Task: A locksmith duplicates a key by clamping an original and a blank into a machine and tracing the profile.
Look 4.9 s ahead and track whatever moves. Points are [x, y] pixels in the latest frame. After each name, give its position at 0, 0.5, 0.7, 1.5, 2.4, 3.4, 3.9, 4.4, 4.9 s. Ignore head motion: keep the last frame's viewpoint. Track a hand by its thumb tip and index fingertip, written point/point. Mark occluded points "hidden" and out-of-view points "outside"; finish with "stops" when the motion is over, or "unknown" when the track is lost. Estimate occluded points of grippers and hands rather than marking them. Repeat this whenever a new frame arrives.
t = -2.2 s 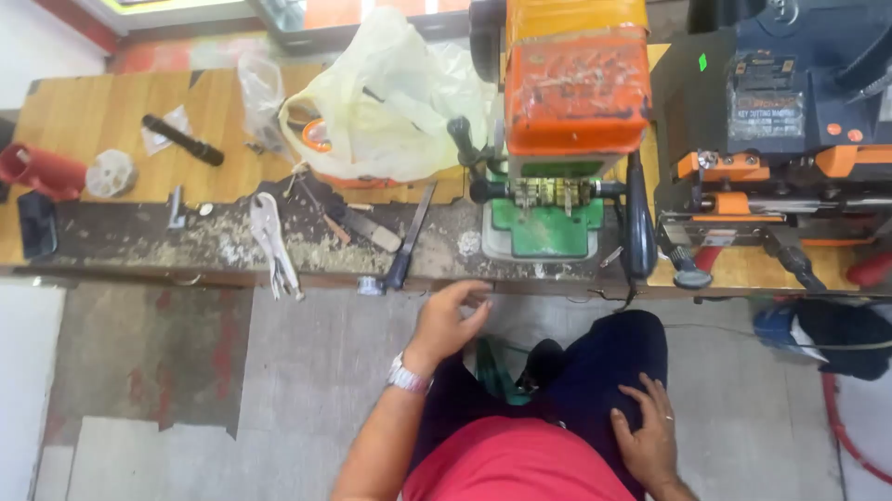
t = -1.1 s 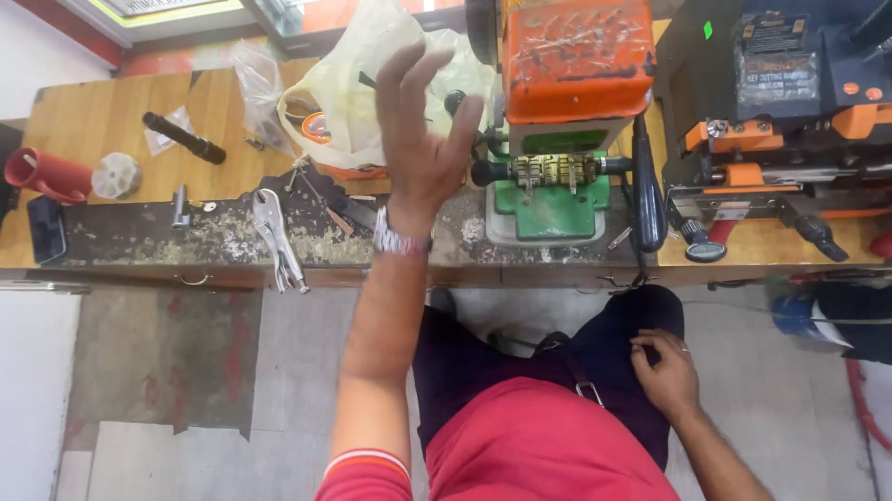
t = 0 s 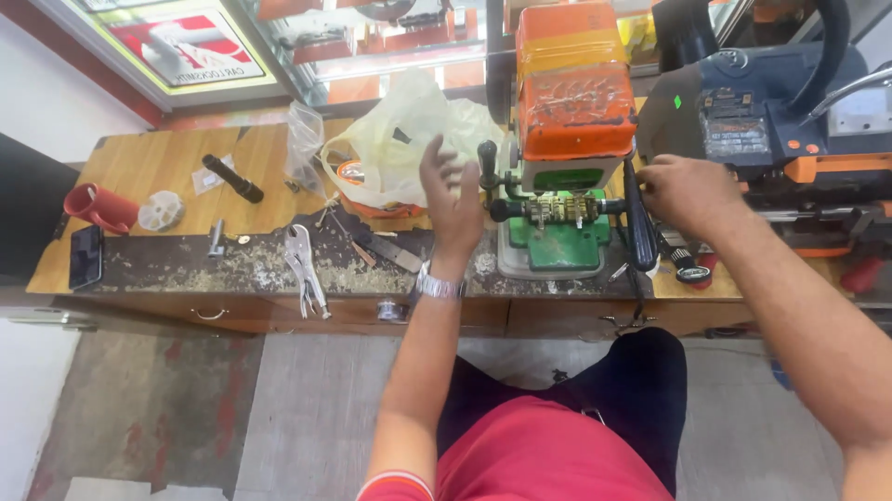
small silver key: hidden hidden hidden [687, 187] [552, 268] [512, 218] stops
green key machine carriage with clamp: [562, 228] [555, 228] [554, 230] [553, 231] [552, 231] [537, 232] stops
left hand: [471, 158]/[442, 135] [495, 214]/[483, 202] [494, 212]/[484, 202] [490, 216]/[484, 204] [501, 247]/[497, 247] [504, 206]/[507, 197] [501, 201]/[505, 190] [472, 205]/[474, 202] [471, 204]/[473, 201]
right hand: [640, 187]/[635, 183] [582, 205]/[588, 191] [584, 199]/[588, 189] [708, 199]/[706, 196] [557, 277]/[553, 275] [544, 303]/[537, 293] [553, 333]/[542, 324] [530, 241]/[504, 239] [534, 221]/[499, 230]

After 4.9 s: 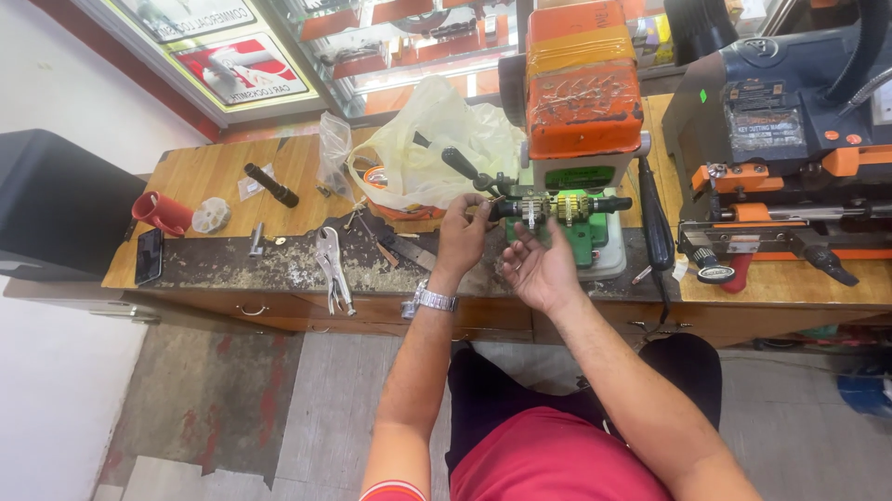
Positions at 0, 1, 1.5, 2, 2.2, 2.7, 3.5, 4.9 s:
small silver key: [531, 214] [520, 265] [520, 269] [531, 214] stops
left hand: [487, 202]/[490, 199] [512, 261]/[511, 257] [517, 260]/[511, 253] [496, 199]/[499, 209] [489, 201]/[499, 218] [500, 225]/[496, 205] [492, 218]/[485, 203] [490, 219]/[480, 202]
right hand: [553, 219]/[517, 228] [537, 260]/[528, 253] [540, 283]/[526, 274] [523, 257]/[522, 256] stops

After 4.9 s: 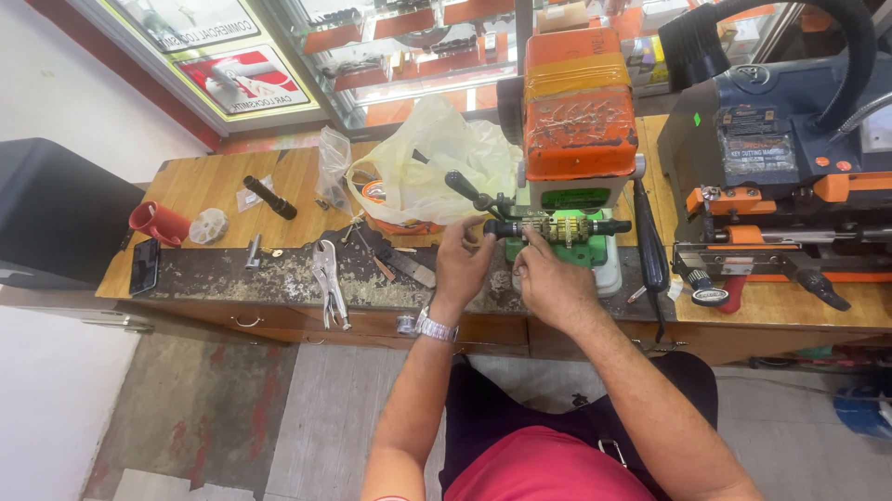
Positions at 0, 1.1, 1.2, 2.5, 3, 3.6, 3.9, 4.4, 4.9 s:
small silver key: [530, 230] [534, 247] [538, 248] [536, 238] [534, 238] [534, 240] [533, 240] [538, 242] [555, 238]
left hand: [489, 236]/[479, 219] [513, 246]/[513, 241] [511, 233]/[510, 227] [524, 219]/[527, 212] [524, 219]/[528, 213] [525, 220]/[527, 214] [518, 224]/[530, 216] [518, 226]/[535, 218] [460, 234]/[446, 223]
right hand: [523, 271]/[521, 274] [526, 260]/[531, 238] [530, 266]/[535, 234] [533, 336]/[530, 321] [530, 338]/[527, 322] [537, 323]/[534, 309] [541, 323]/[537, 312] [535, 327]/[533, 317] [556, 328]/[552, 319]

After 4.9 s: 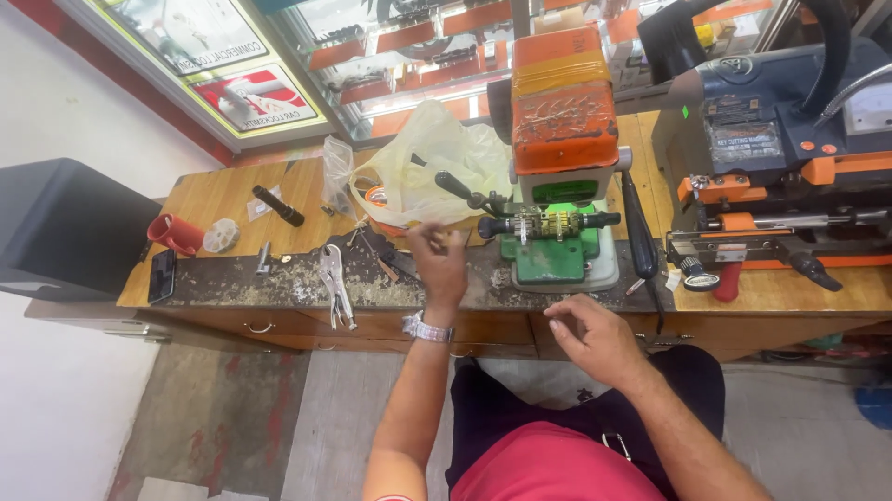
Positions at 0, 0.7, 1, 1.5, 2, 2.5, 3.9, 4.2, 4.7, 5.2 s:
green key machine carriage with clamp: [549, 242] [568, 242] [568, 241] [566, 238] [568, 239] [562, 242] [562, 239] stops
black lever handle: [452, 185] [489, 178] stops
left hand: [458, 233]/[444, 223] [485, 172]/[490, 146] stops
right hand: [552, 321]/[549, 312] [553, 324]/[550, 316] [551, 319]/[546, 312] [550, 318]/[545, 312] [548, 299]/[543, 291] [544, 259]/[548, 226] [545, 269]/[552, 229] stops

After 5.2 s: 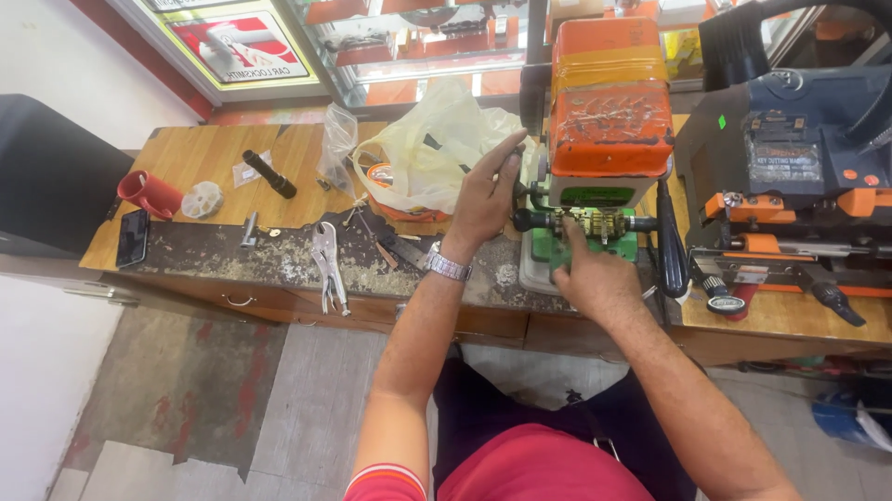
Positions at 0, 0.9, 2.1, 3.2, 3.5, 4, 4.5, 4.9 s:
left hand: [515, 157]/[525, 129] [521, 228]/[522, 219] [524, 234]/[521, 214] [530, 226]/[529, 218] [529, 226]/[527, 218] [526, 224]/[510, 234] stops
right hand: [564, 273]/[570, 226] [569, 273]/[569, 229] [573, 290]/[583, 256] [566, 270]/[571, 230] stops

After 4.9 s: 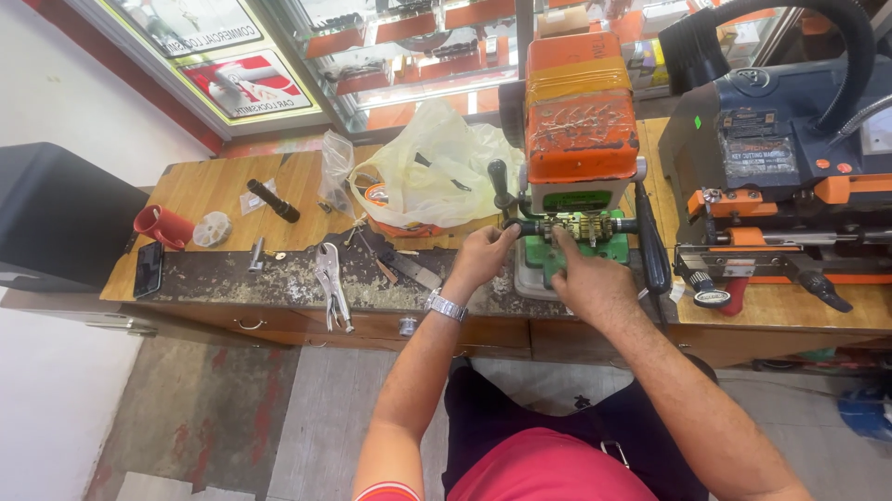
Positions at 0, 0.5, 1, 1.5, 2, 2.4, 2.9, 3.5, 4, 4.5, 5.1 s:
left hand: [517, 227]/[509, 243] [514, 235]/[503, 228] [512, 244]/[514, 221] stops

